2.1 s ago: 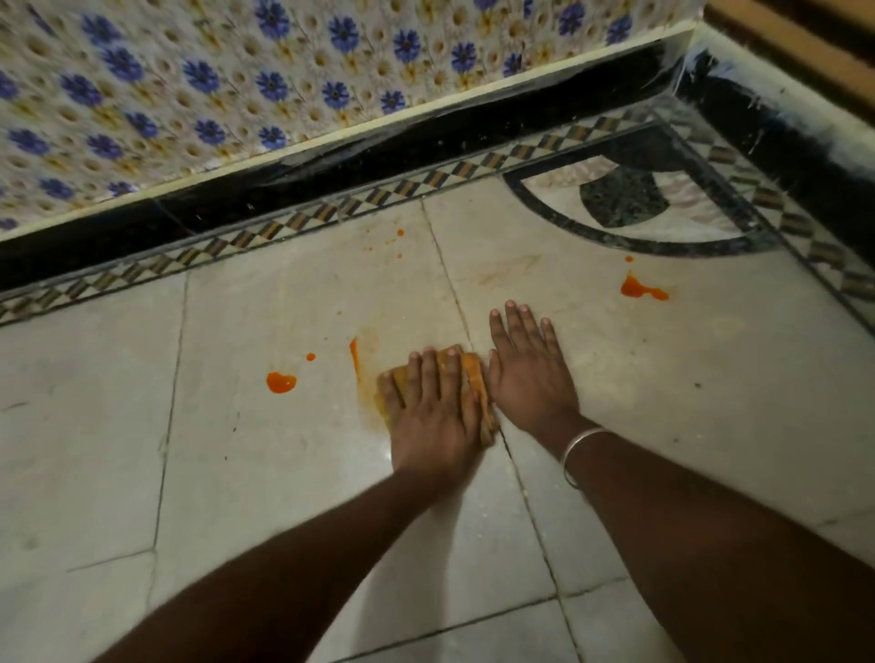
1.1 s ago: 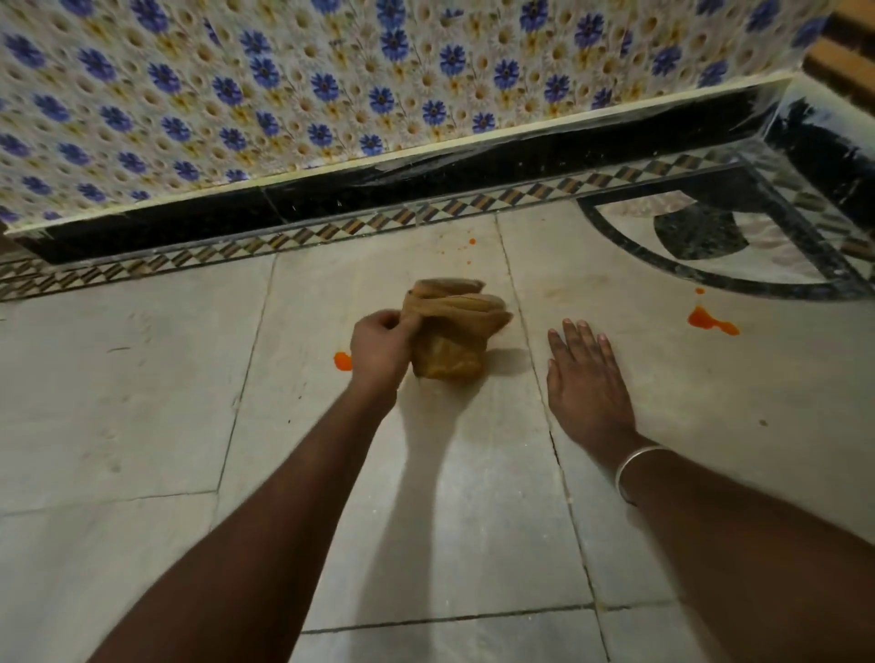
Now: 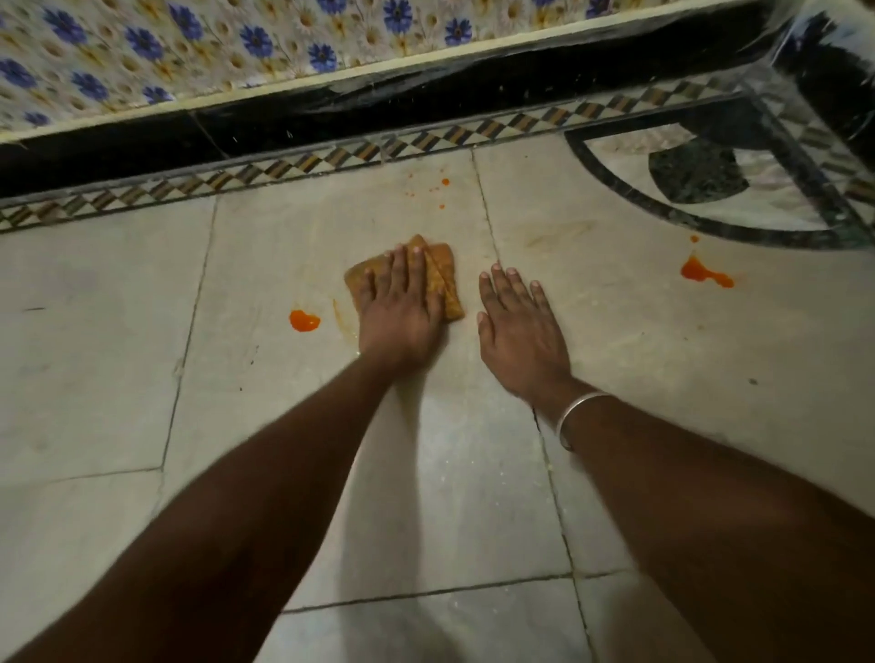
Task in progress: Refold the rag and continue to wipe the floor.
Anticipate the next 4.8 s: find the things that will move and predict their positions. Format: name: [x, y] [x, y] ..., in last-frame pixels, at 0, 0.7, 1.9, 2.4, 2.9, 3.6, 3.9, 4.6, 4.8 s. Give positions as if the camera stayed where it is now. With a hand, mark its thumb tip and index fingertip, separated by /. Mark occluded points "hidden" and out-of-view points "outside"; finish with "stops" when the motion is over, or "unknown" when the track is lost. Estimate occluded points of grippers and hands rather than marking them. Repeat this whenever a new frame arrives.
orange patterned rag: [406, 284] [382, 325] [428, 452] [326, 324] [306, 329] [275, 300] [307, 335] [316, 277] [342, 298]
left hand: [437, 286]/[414, 248] [417, 326]/[385, 289] [450, 446]/[459, 416] [262, 300]/[306, 303] [363, 318]/[334, 283] [322, 288]/[289, 262] [361, 317]/[324, 290] [368, 276]/[334, 242] [397, 295]/[369, 259]
right hand: [481, 311]/[487, 275] [481, 314]/[490, 275] [484, 313]/[487, 279] [489, 328]/[490, 288] [377, 331]/[391, 291] [386, 339]/[395, 299] [386, 340]/[396, 299] [399, 334]/[405, 320] [399, 326]/[418, 289]

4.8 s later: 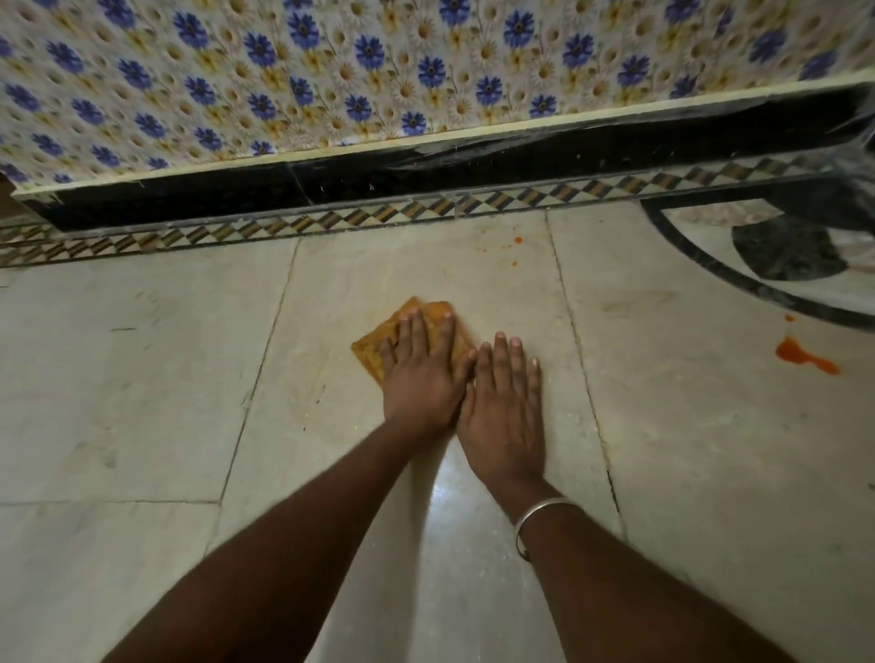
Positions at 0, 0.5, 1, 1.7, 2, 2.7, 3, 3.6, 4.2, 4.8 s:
orange patterned rag: [413, 347] [360, 371] [291, 375] [431, 444] [415, 430] [547, 308] [697, 165] [809, 316] [865, 331] [851, 334]
left hand: [469, 350]/[442, 310] [413, 356]/[370, 329] [343, 358]/[303, 336] [382, 393]/[410, 412] [362, 379]/[415, 386] [529, 271]/[523, 261] [646, 137]/[638, 144] [777, 311]/[719, 274] [832, 303]/[835, 251] [846, 299]/[819, 267]
right hand: [470, 381]/[490, 344] [459, 385]/[491, 347] [460, 387]/[493, 349] [485, 366]/[496, 355] [479, 381]/[490, 371] [556, 297]/[562, 275] [706, 135]/[718, 129] [817, 297]/[853, 261] outside outside

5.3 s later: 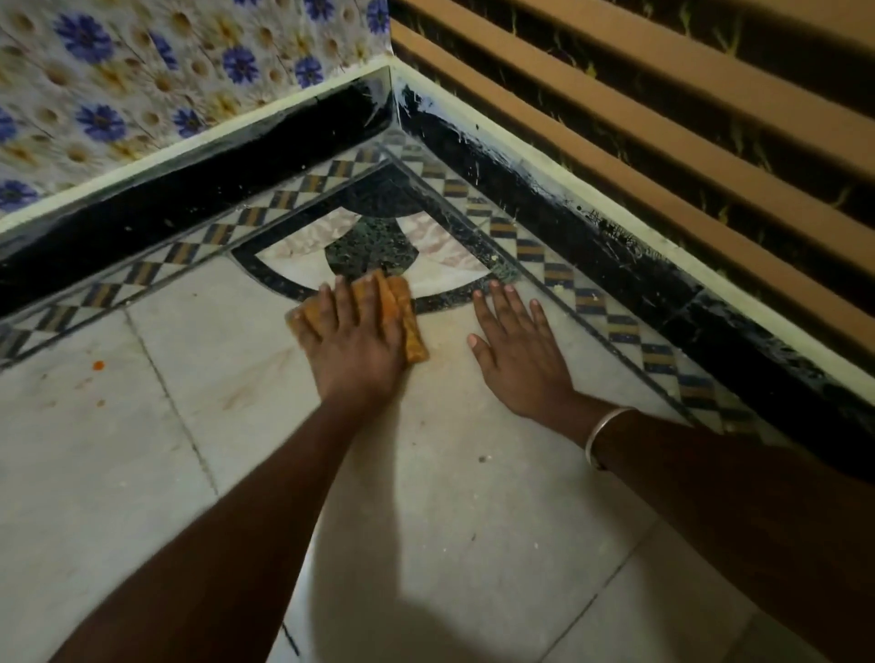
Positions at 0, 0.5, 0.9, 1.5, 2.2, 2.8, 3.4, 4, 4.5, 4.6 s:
orange patterned rag: [358, 323] [360, 351] [369, 331] [348, 354] [416, 388] [416, 388] [375, 514] [272, 356] [226, 327] [228, 331]
left hand: [396, 310]/[363, 275] [398, 340]/[364, 302] [409, 322]/[379, 284] [385, 341]/[345, 308] [461, 379]/[431, 330] [464, 379]/[434, 329] [448, 512]/[384, 447] [173, 321]/[250, 289] [183, 288]/[185, 299] [200, 318]/[187, 306]
right hand: [473, 337]/[482, 292] [478, 335]/[484, 294] [473, 337]/[483, 291] [479, 336]/[485, 293] [479, 336]/[485, 293] [477, 338]/[482, 296] [477, 348]/[479, 305] [322, 262]/[279, 341] [188, 313]/[200, 285] [224, 325]/[214, 275]

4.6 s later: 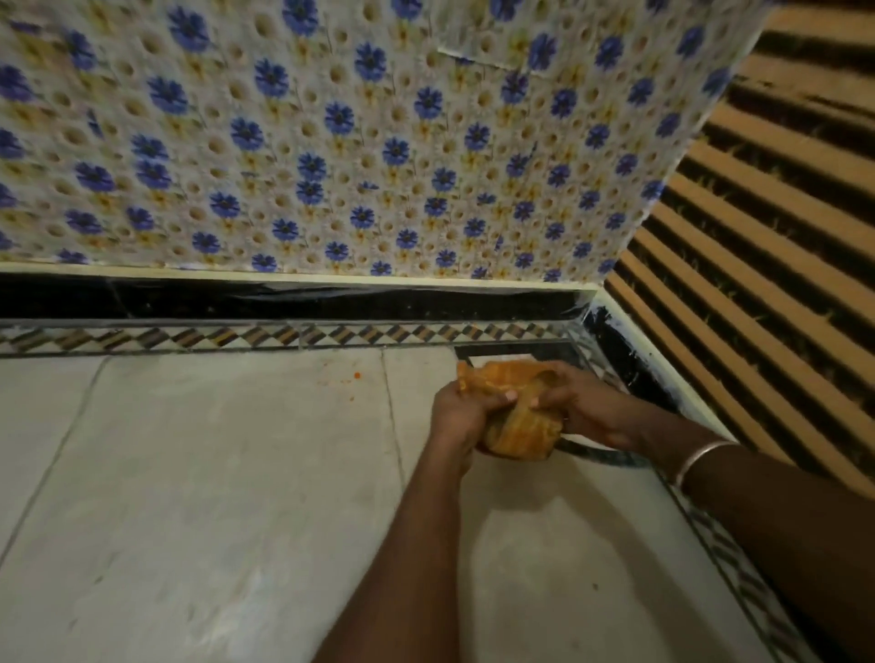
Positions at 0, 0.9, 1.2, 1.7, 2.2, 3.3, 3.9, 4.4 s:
orange patterned rag: [515, 407] [395, 383] [384, 388] [366, 398] [369, 401] [354, 407] [310, 400] [325, 347]
left hand: [516, 395]/[494, 382] [373, 360]/[356, 342] [420, 380]/[405, 352] [406, 390]/[373, 362] [404, 389]/[372, 364] [387, 398]/[354, 370] [342, 382]/[315, 368] [283, 324]/[315, 329]
right hand: [524, 404]/[516, 374] [422, 364]/[427, 360] [433, 392]/[440, 368] stops

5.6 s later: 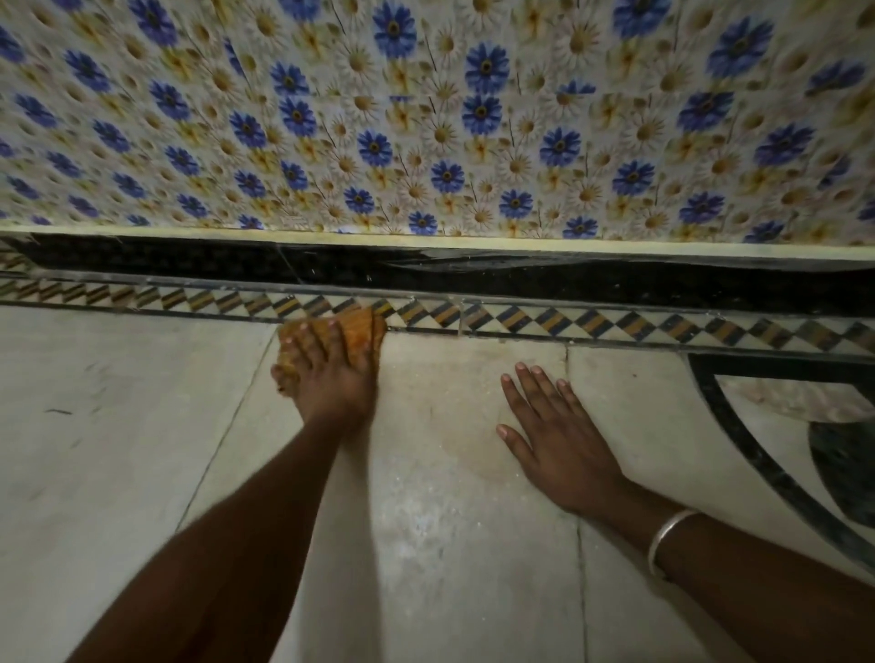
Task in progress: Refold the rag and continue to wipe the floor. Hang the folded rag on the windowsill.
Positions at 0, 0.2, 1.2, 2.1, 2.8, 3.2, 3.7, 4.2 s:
orange patterned rag: [330, 353] [380, 402] [348, 444] [539, 440] [522, 454] [591, 446] [571, 410] [569, 455]
left hand: [361, 345]/[326, 323] [420, 397]/[376, 366] [370, 442]/[355, 422] [482, 383]/[525, 382] [533, 338]/[543, 370] [516, 414]/[508, 408] [530, 353]/[479, 318] [527, 333]/[554, 326]
right hand: [504, 424]/[508, 374] [503, 424]/[508, 374] [505, 439]/[511, 387] [589, 414]/[585, 387] [563, 447]/[540, 443] [631, 342]/[581, 349] [627, 359]/[586, 351] [636, 343]/[606, 339]

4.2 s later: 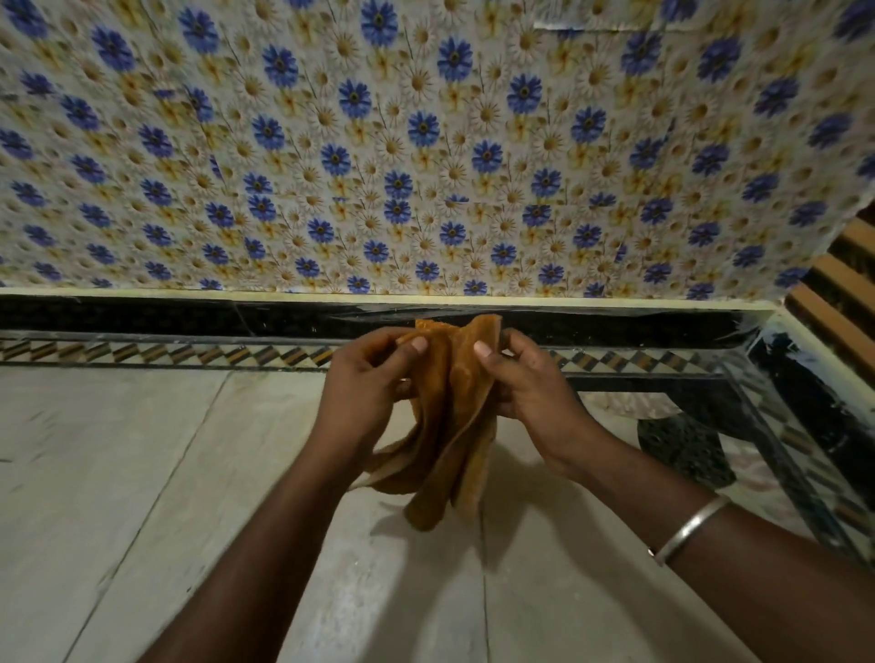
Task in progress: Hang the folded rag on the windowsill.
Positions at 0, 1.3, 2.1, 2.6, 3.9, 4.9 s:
orange patterned rag: [444, 417] [466, 368] [454, 395] [463, 399] [451, 402] [469, 353]
left hand: [414, 340]/[430, 337] [436, 367]/[445, 354] [430, 382]/[441, 325] [422, 358]/[435, 328] [417, 357]/[398, 336] [483, 389]/[430, 301]
right hand: [476, 344]/[465, 346] [504, 287]/[495, 270] [491, 388]/[475, 363] [506, 367]/[494, 342] [481, 368]/[500, 320] [457, 411]/[493, 299]

